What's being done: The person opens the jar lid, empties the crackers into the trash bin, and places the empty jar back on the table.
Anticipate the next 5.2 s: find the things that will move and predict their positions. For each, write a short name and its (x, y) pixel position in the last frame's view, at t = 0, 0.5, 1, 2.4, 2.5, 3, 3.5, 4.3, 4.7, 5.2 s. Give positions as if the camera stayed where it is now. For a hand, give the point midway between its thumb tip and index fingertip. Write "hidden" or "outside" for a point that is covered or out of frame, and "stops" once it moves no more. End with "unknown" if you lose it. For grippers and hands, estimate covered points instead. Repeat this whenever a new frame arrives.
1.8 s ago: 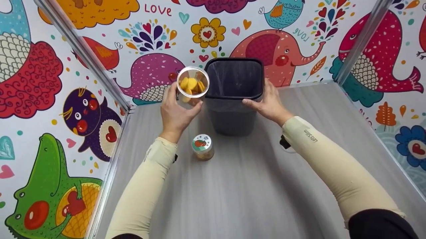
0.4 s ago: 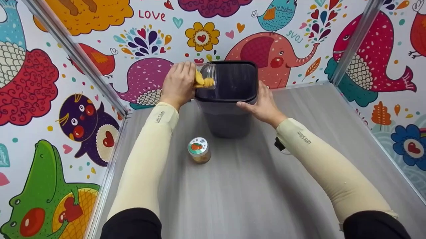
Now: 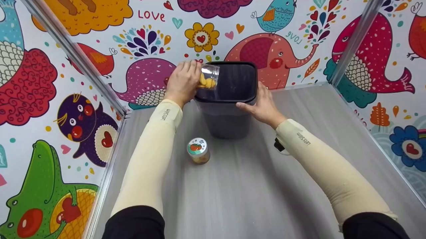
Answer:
clear plastic jar: (205, 76) (209, 77) (210, 77) (210, 76) (209, 75) (203, 68) (196, 87) (227, 143) (239, 152) (246, 152)
left hand: (196, 75) (201, 70) (202, 70) (201, 69) (200, 70) (198, 76) (199, 95) (230, 148) (240, 159) (245, 160)

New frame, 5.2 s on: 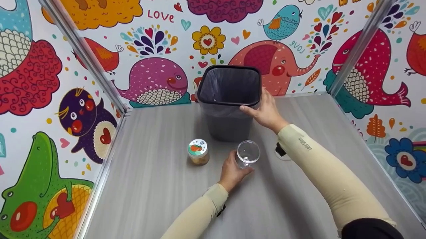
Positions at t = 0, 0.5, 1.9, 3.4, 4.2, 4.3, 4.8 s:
left hand: (245, 163) (247, 159) (238, 163) (191, 158) (199, 156) stops

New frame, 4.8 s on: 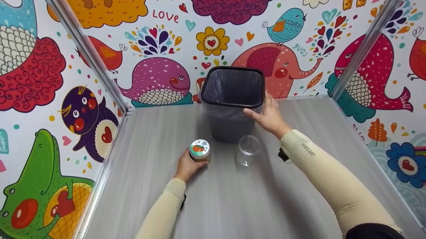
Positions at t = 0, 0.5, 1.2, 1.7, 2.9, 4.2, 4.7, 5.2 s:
right hand: (255, 103) (252, 118) (225, 139) (211, 148) (203, 153) stops

